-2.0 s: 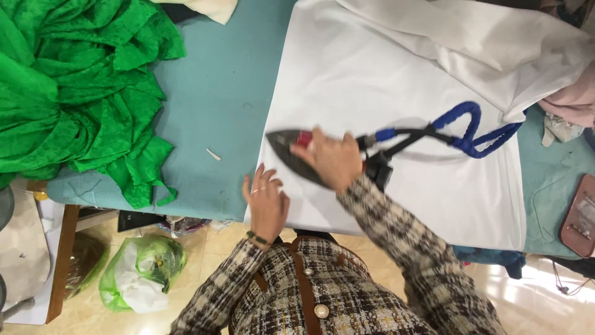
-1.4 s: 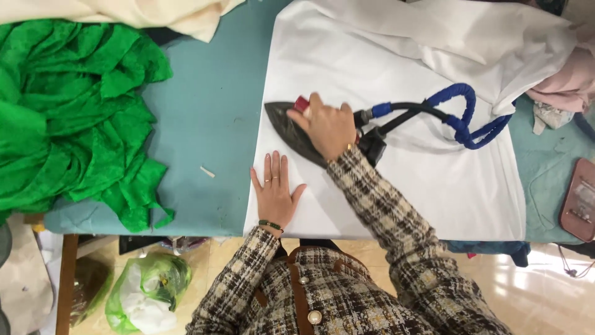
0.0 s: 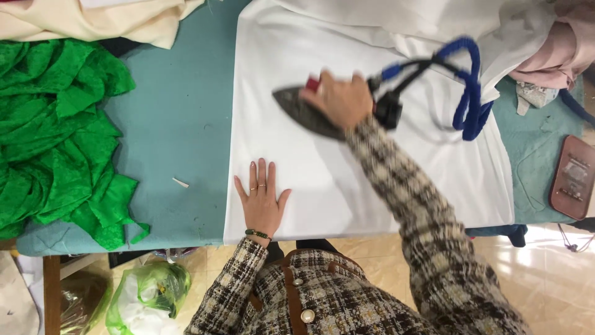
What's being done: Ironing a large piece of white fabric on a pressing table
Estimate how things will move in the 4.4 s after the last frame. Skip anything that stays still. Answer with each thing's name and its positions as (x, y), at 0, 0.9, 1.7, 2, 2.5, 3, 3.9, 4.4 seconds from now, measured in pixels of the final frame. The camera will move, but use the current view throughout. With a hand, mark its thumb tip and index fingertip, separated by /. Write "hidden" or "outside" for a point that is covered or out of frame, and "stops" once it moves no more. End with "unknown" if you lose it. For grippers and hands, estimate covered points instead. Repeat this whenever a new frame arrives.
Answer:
black steam iron with blue hose: (333, 108) (367, 188) (349, 150) (311, 186) (295, 106) (299, 63) (348, 131) (357, 144)
left hand: (291, 187)/(272, 163) (304, 184)/(284, 158) (267, 196)/(240, 179) (254, 207)/(232, 190) (253, 212)/(226, 193) (254, 212)/(228, 193) (283, 198)/(267, 172) (284, 193)/(266, 168)
right hand: (300, 96)/(323, 84) (336, 195)/(359, 175) (317, 162)/(335, 139) (280, 197)/(290, 174) (255, 87)/(284, 66) (261, 26)/(290, 18) (316, 122)/(337, 104) (324, 142)/(345, 122)

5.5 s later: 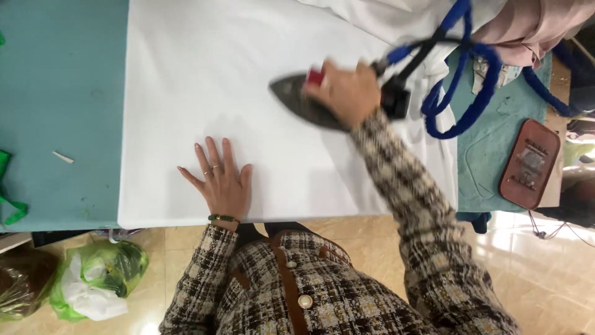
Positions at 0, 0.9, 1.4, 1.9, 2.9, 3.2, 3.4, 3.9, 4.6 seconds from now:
black steam iron with blue hose: (337, 98) (378, 84) (347, 206) (345, 169) (342, 91) (341, 187) (363, 185) (403, 104) (411, 128)
left hand: (250, 163)/(225, 138) (263, 159)/(240, 134) (196, 185)/(166, 164) (190, 189)/(159, 165) (226, 177)/(203, 152) (227, 174)/(205, 148) (227, 176)/(204, 148) (251, 175)/(232, 149) (307, 169)/(290, 142)
right hand: (302, 93)/(331, 72) (352, 56)/(379, 50) (312, 216)/(337, 196) unknown

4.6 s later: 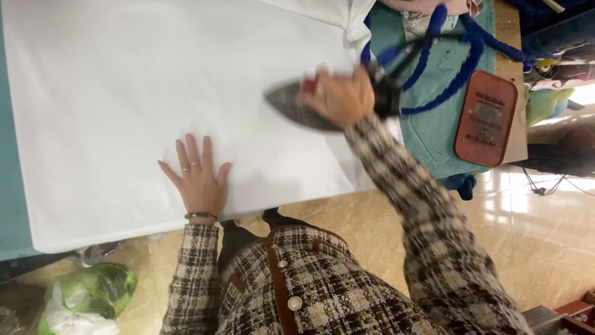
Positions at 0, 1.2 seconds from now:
black steam iron with blue hose: (330, 100) (335, 77)
left hand: (231, 162)/(206, 136) (218, 160)/(193, 135)
right hand: (296, 99)/(324, 84) (298, 68)/(327, 49)

